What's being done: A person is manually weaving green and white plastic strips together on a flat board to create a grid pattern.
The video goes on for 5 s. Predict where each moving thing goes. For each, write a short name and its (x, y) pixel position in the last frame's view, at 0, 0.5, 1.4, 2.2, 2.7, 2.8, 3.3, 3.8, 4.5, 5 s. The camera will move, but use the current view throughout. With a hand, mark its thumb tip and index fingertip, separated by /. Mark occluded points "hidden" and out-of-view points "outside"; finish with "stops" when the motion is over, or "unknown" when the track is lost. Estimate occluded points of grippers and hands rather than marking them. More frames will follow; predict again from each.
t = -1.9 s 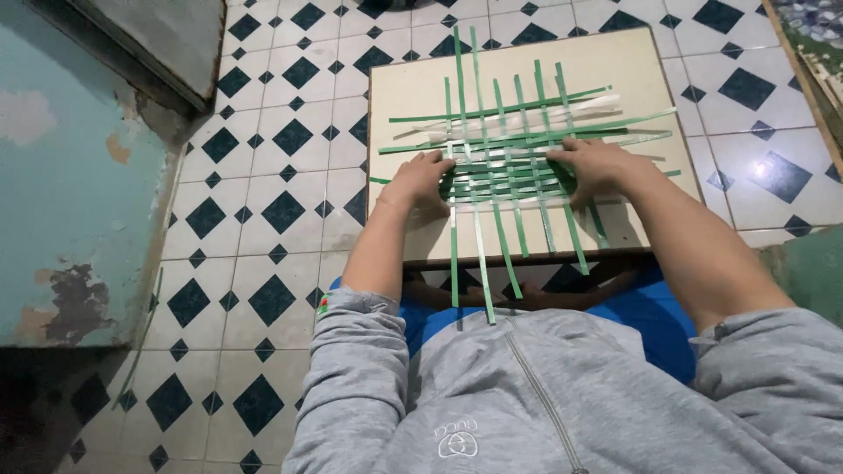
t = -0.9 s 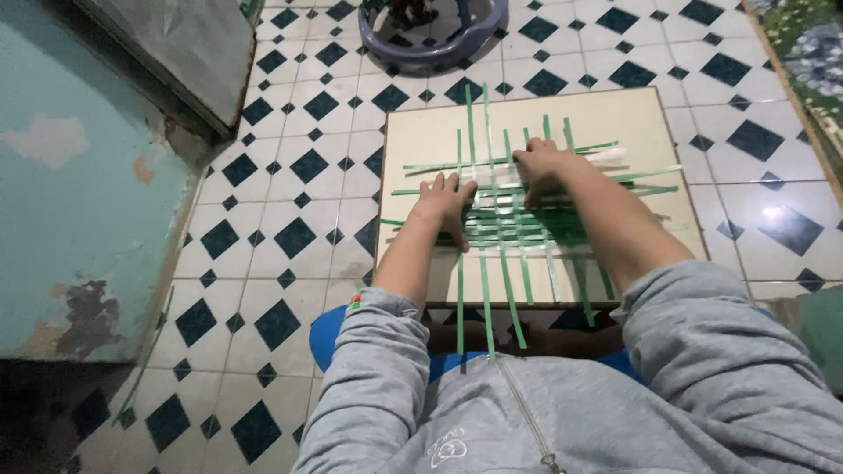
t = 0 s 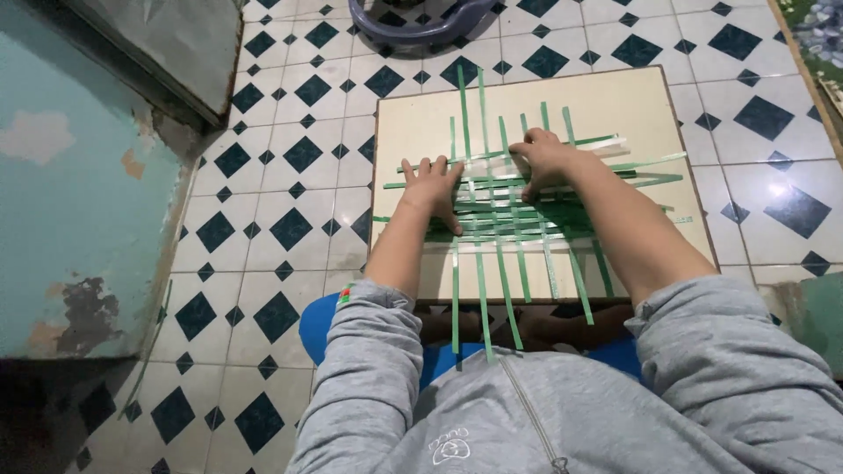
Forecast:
woven grid of green and white plastic strips: (508, 200) (519, 203) (517, 211) stops
left hand: (459, 236)/(464, 166) (496, 231)/(470, 185) (510, 250)/(490, 207) (515, 250)/(504, 212) (515, 250)/(496, 208) (516, 252)/(488, 208) (510, 244)/(482, 215) (508, 243)/(482, 211) (504, 267)/(476, 229) (460, 269)/(443, 253)
right hand: (528, 198)/(511, 148) (562, 232)/(563, 171) (565, 207)/(563, 199) (555, 205)/(557, 202) (551, 201)/(555, 200) (552, 203)/(558, 201) (557, 203)/(561, 200) (559, 205)/(561, 197) (609, 254)/(613, 233) (595, 255)/(609, 234)

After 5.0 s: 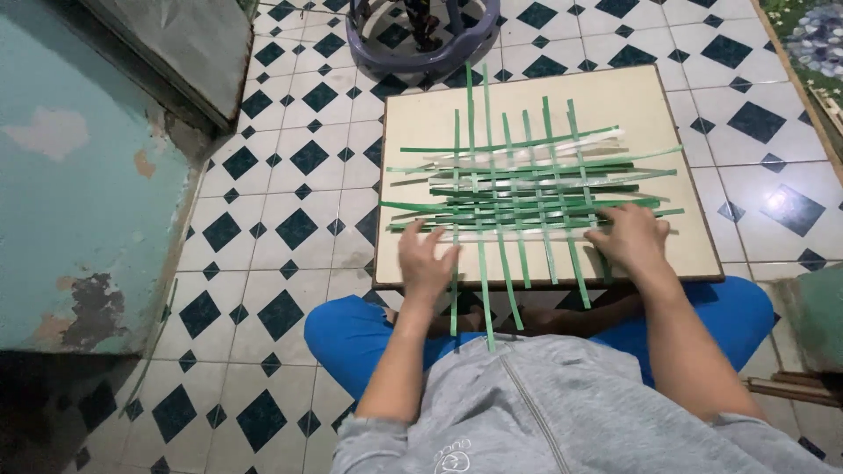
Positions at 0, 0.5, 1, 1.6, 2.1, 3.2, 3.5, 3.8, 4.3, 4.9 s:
woven grid of green and white plastic strips: (516, 192) (514, 193) (512, 189) (512, 193) (515, 194) (497, 180) (495, 184) (505, 193) (512, 198) (512, 206)
left hand: (460, 244)/(443, 230) (453, 250)/(444, 244) (496, 215)/(481, 185) (504, 234)/(493, 208) (535, 276)/(521, 228) (494, 223)/(492, 190) (492, 228)/(491, 195) (499, 243)/(501, 209) (506, 250)/(508, 215) (505, 252)/(507, 216)
right hand: (588, 231)/(601, 213) (581, 222)/(590, 213) (497, 214)/(506, 182) (518, 237)/(515, 203) (617, 234)/(625, 231) (519, 236)/(515, 228) (549, 220)/(546, 207) (576, 200)/(577, 195) (572, 196)/(575, 193) (589, 154)/(586, 148)

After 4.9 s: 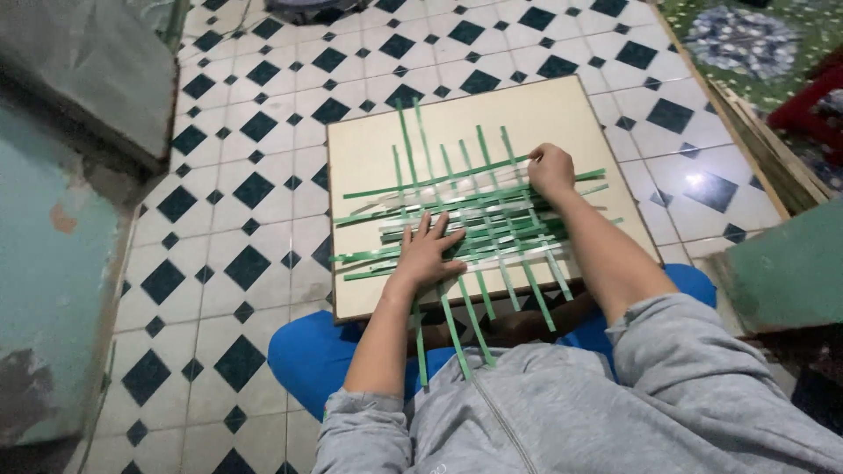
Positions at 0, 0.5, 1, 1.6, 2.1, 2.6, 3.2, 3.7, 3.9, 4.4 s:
left hand: (468, 269)/(465, 233) (470, 268)/(466, 233) (471, 266)/(467, 230) (465, 265)/(462, 229) (456, 278)/(451, 236) (404, 279)/(393, 275) (412, 279)/(401, 263) (406, 281)/(422, 209) (407, 278)/(426, 208) (420, 279)/(435, 202)
right hand: (533, 163)/(530, 158) (542, 173)/(566, 148) (530, 188)/(548, 207) (511, 256)/(504, 244) (536, 252)/(530, 240) (556, 238)/(561, 234) (508, 250)/(490, 202) (509, 263)/(481, 195) stops

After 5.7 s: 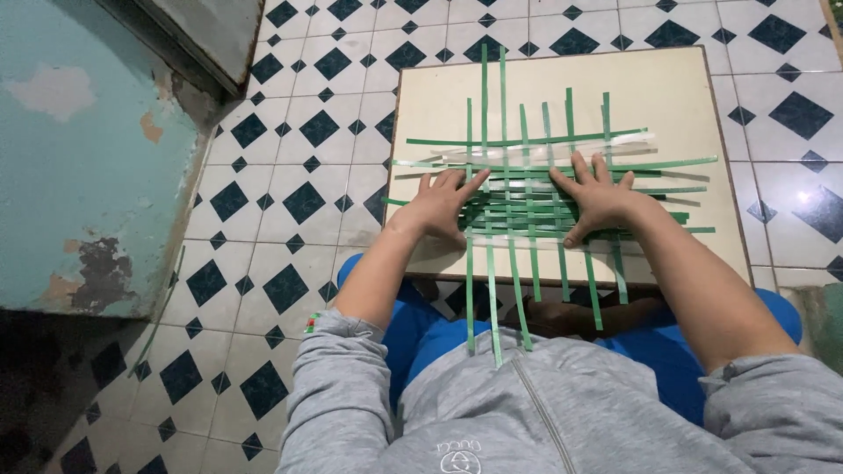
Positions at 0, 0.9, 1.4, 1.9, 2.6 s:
left hand: (462, 247)/(488, 170) (462, 251)/(470, 196) (468, 253)/(465, 205) stops

